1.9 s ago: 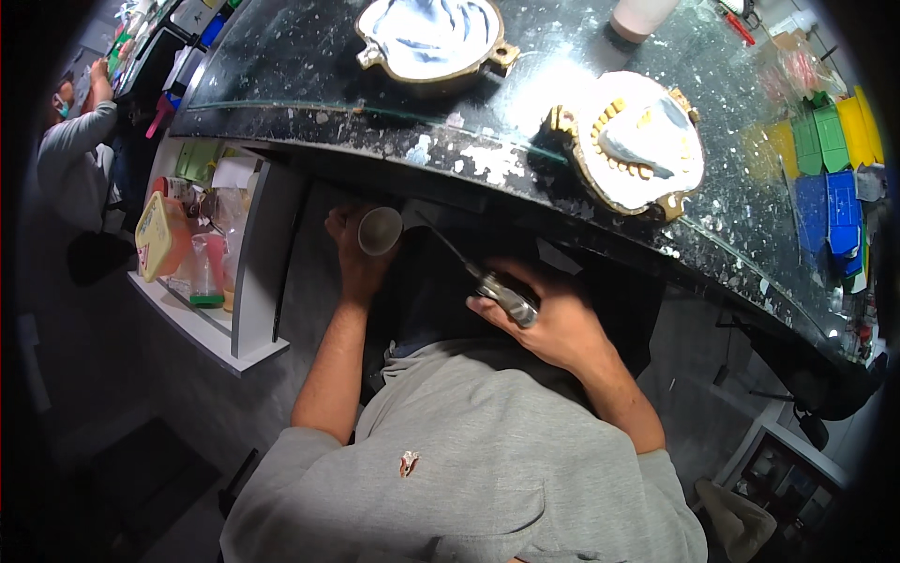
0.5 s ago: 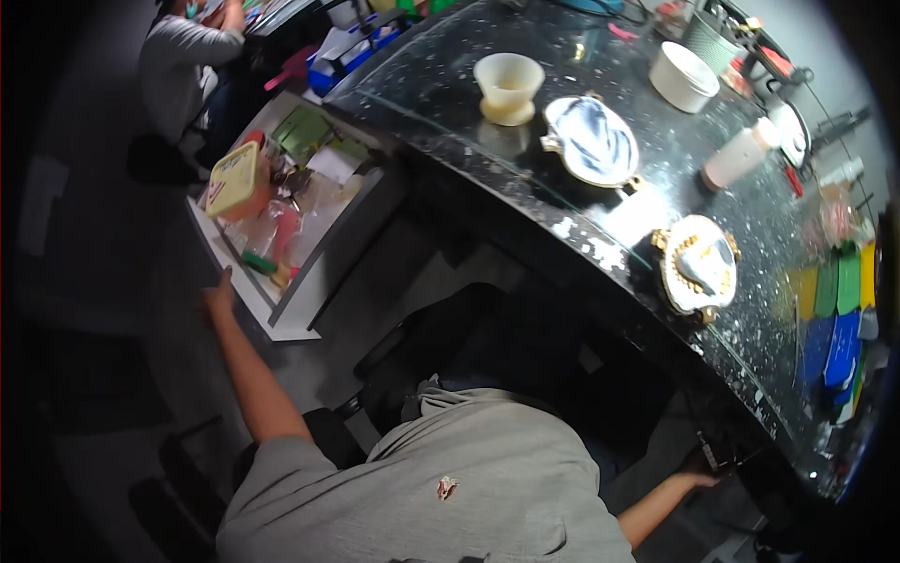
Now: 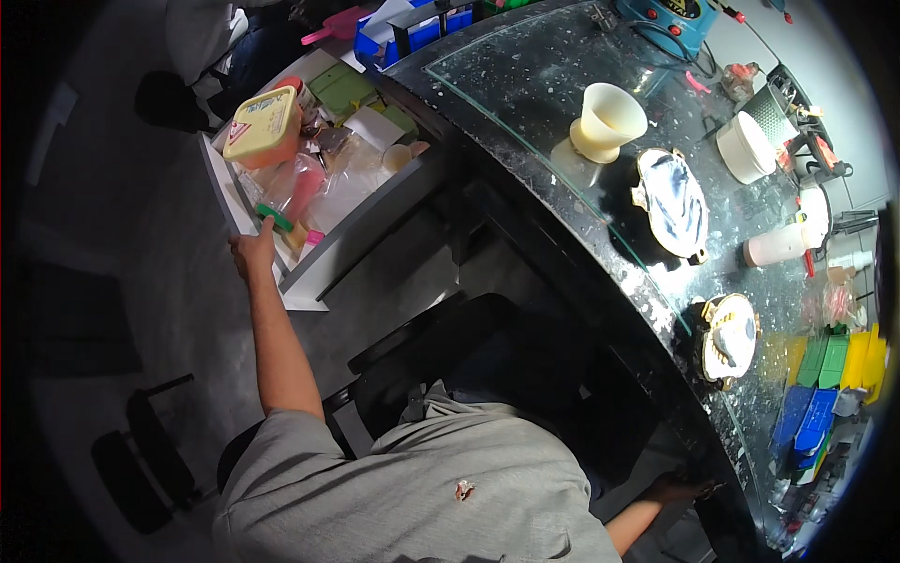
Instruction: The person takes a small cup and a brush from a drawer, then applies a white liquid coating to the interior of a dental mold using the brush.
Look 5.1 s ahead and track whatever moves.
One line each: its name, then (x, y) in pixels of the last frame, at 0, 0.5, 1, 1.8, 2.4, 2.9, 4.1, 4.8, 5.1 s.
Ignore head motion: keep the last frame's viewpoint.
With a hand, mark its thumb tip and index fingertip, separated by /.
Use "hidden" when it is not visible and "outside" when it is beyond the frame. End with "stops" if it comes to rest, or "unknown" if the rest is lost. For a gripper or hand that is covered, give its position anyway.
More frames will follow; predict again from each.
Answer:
grey and white drawer: (316, 176) (323, 174) (340, 144) (330, 158) (323, 166) (323, 166) (356, 146) hidden hidden
orange tub with yellow lid: (264, 128) (264, 128) (264, 128) (264, 128) (240, 125) (258, 91) (393, 132) hidden hidden
left hand: (271, 214)/(235, 237) (298, 177)/(259, 204) (339, 145)/(295, 161) (300, 165)/(261, 159) (225, 124)/(225, 128) (224, 117)/(229, 119) (352, 113)/(321, 109) (376, 213)/(381, 212) (511, 303)/(503, 287)
right hand: (713, 478)/(716, 469) (646, 431)/(642, 423) (642, 437)/(638, 428) (657, 434)/(648, 425) (656, 433)/(650, 426) (656, 433)/(651, 427) (643, 443)/(642, 439) (637, 433)/(633, 425) (621, 431)/(630, 422)

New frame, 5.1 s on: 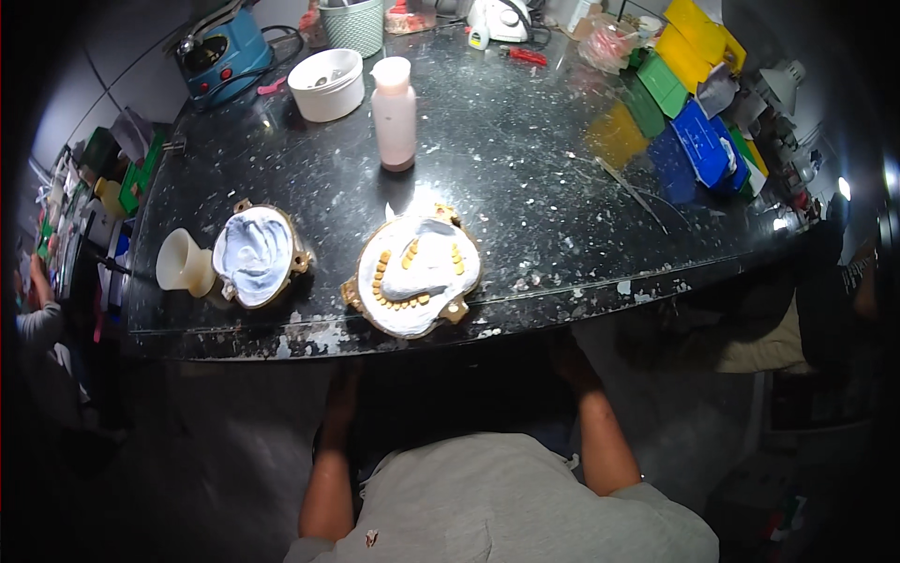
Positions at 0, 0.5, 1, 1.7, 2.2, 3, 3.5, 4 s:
translucent yellowish mixing cup: (184, 263) (184, 263) (184, 263) (184, 263) (184, 263) (184, 263) (197, 227) (296, 150)
brass flask half with bluish plaster mold: (256, 256) (256, 256) (256, 256) (255, 256) (268, 255) (368, 249) stops
brass flask half with teeth: (415, 273) (415, 273) (415, 273) (418, 273) (562, 227) (495, 242) stops
thin flat metal spatula: (630, 191) (630, 191) (630, 191) (630, 191) hidden hidden (616, 179) (503, 105)
left hand: (354, 370)/(345, 361) (412, 363)/(386, 357) (446, 442)/(450, 401) (268, 345)/(224, 197) (283, 304)/(251, 170) (197, 288)/(125, 240) (207, 229)/(189, 196) (309, 143)/(286, 103)
right hand: (546, 345)/(548, 329) (536, 338)/(537, 323) (491, 438)/(473, 392) (421, 330)/(422, 194) (542, 274)/(590, 153) (540, 214)/(580, 106) (636, 193)/(642, 181) (531, 105)/(529, 101)

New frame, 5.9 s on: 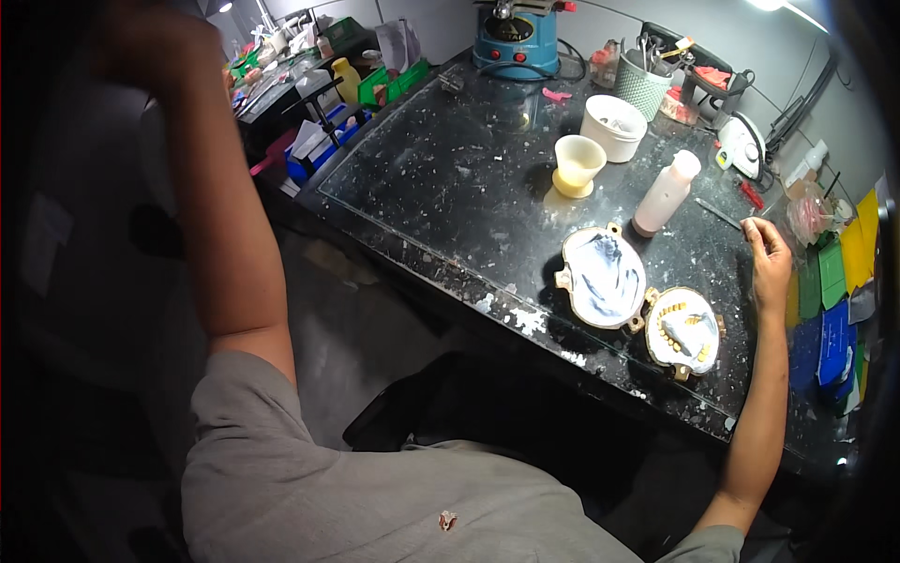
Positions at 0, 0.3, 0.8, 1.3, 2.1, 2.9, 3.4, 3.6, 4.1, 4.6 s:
small white bottle with threaded neck: hidden hidden hidden hidden (323, 52) (315, 31) (367, 7) (596, 174) (627, 200) (601, 216)
black-handled brush with cap collar: hidden hidden hidden hidden hidden hidden hidden (685, 181) (743, 245) (695, 250)
right hand: (750, 221)/(748, 222) (751, 223)/(746, 219) (751, 206)/(746, 209) (746, 245)/(744, 223) (784, 302)/(787, 307) (797, 289)/(797, 283) (836, 337)/(841, 306) (733, 309)/(762, 231) (788, 239)/(749, 238) (668, 233)/(671, 253)

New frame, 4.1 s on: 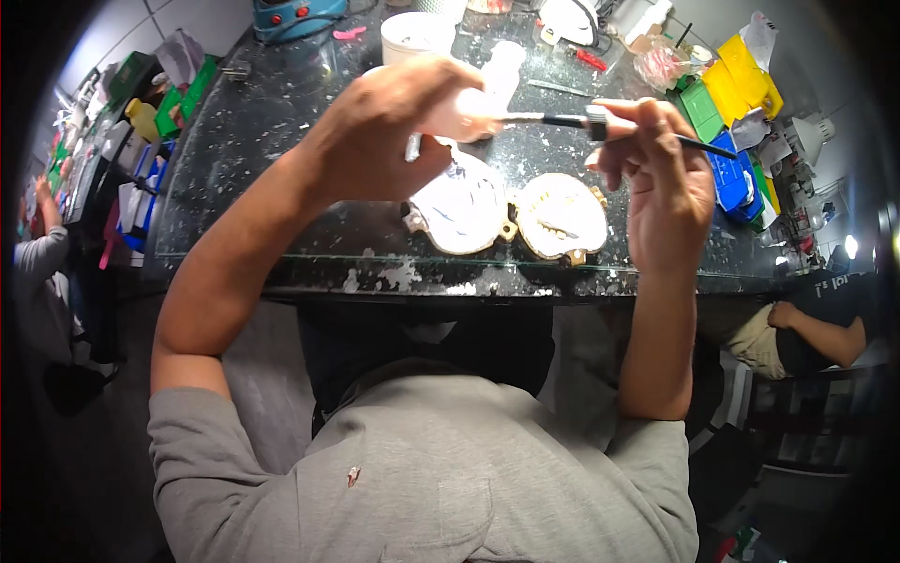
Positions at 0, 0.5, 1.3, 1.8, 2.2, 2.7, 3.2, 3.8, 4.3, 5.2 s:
small white bottle with threaded neck: (457, 115) (434, 139) (441, 158) (442, 159) (442, 158) (439, 156) (451, 156) (422, 161) (442, 157) (439, 156)
black-handled brush with cap collar: (607, 125) (552, 143) (531, 155) (519, 170) (544, 174) (524, 149) (531, 155) (476, 156) (507, 165) (553, 157)
left hand: (422, 126)/(476, 81) (446, 155)/(437, 123) (443, 177)/(442, 142) (445, 178)/(444, 143) (445, 175)/(444, 143) (439, 181)/(443, 143) (440, 180)/(450, 137) (416, 182)/(420, 144) (438, 179)/(442, 141) (442, 180)/(444, 145)
right hand: (661, 109)/(613, 115) (516, 135)/(524, 152) (497, 152)/(510, 160) (489, 168)/(506, 169) (517, 167)/(537, 182) (496, 167)/(456, 113) (501, 177)/(496, 148) (449, 172)/(455, 153) (477, 183)/(473, 166) (532, 155)/(540, 163)

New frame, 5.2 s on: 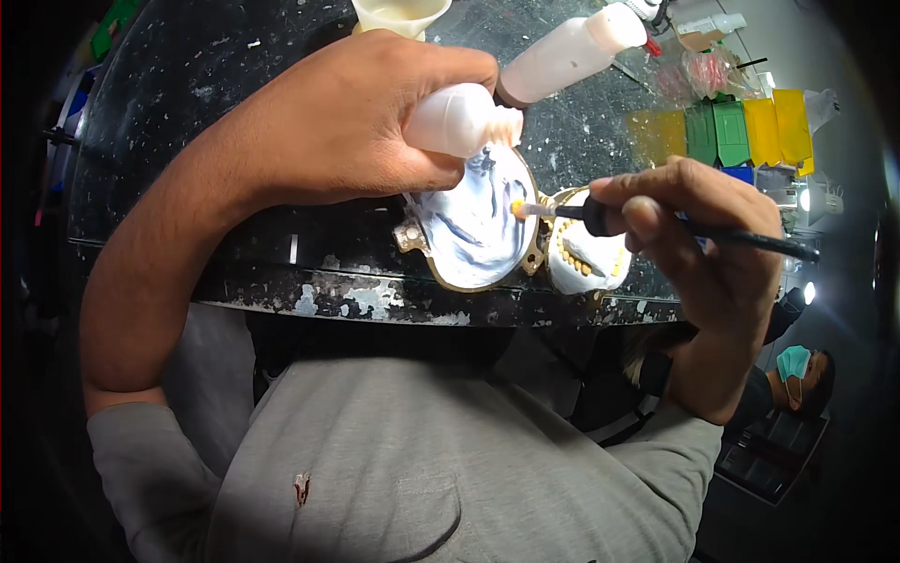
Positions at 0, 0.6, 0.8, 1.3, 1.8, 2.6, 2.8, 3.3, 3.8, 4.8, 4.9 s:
black-handled brush with cap collar: (654, 225) (646, 259) (637, 254) (653, 262) (655, 233) (629, 186) (643, 211) (652, 215) (618, 229) (642, 205) (641, 215)
left hand: (456, 161)/(473, 111) (453, 168)/(480, 110) (458, 167)/(484, 106) (457, 158)/(473, 111) (456, 160)/(476, 110) (446, 156)/(469, 103) (455, 159)/(478, 104) (460, 156)/(481, 102) (454, 156)/(482, 92) (446, 154)/(485, 95) (442, 152)/(478, 88)
right hand: (637, 222)/(623, 209) (617, 249)/(616, 219) (617, 254)/(615, 210) (660, 264)/(638, 218) (633, 229)/(624, 189) (558, 185)/(591, 188) (579, 203)/(609, 205) (587, 214)/(615, 213) (598, 233)/(588, 175) (569, 205)/(582, 180) (571, 211)/(564, 148)

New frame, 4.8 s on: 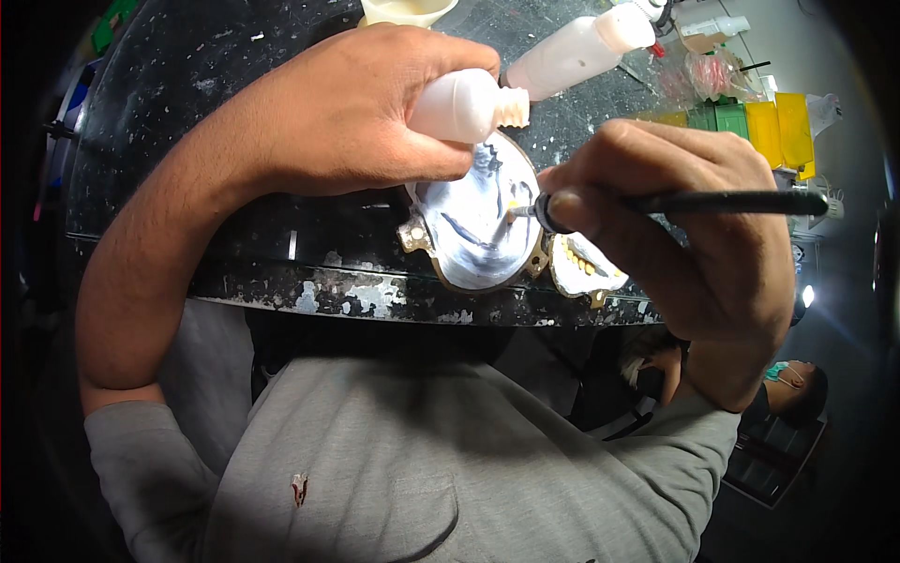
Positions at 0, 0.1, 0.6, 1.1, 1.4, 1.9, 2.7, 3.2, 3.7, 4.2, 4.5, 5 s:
black-handled brush with cap collar: (640, 204) (639, 214) (647, 175) (609, 235) (638, 243) (621, 232) (588, 196) (603, 279) (640, 266) (634, 232) (634, 236) (645, 253)
left hand: (442, 152)/(482, 93) (438, 150)/(475, 85) (440, 153)/(476, 86) (440, 152)/(466, 96) (442, 158)/(468, 102) (443, 159)/(476, 82) (455, 145)/(469, 101) (432, 163)/(475, 84) (428, 164)/(471, 93) (431, 158)/(470, 90) (440, 167)/(480, 93) (438, 168)/(487, 97)
right hand: (565, 204)/(579, 178) (567, 210)/(560, 146) (614, 178)/(591, 166) (578, 253)/(555, 195) (591, 260)/(570, 207) (532, 270)/(554, 192) (453, 252)/(447, 186) (535, 296)/(528, 226) (577, 288)/(586, 230) (562, 234)/(591, 203) (545, 258)/(580, 213) (548, 271)/(589, 217)

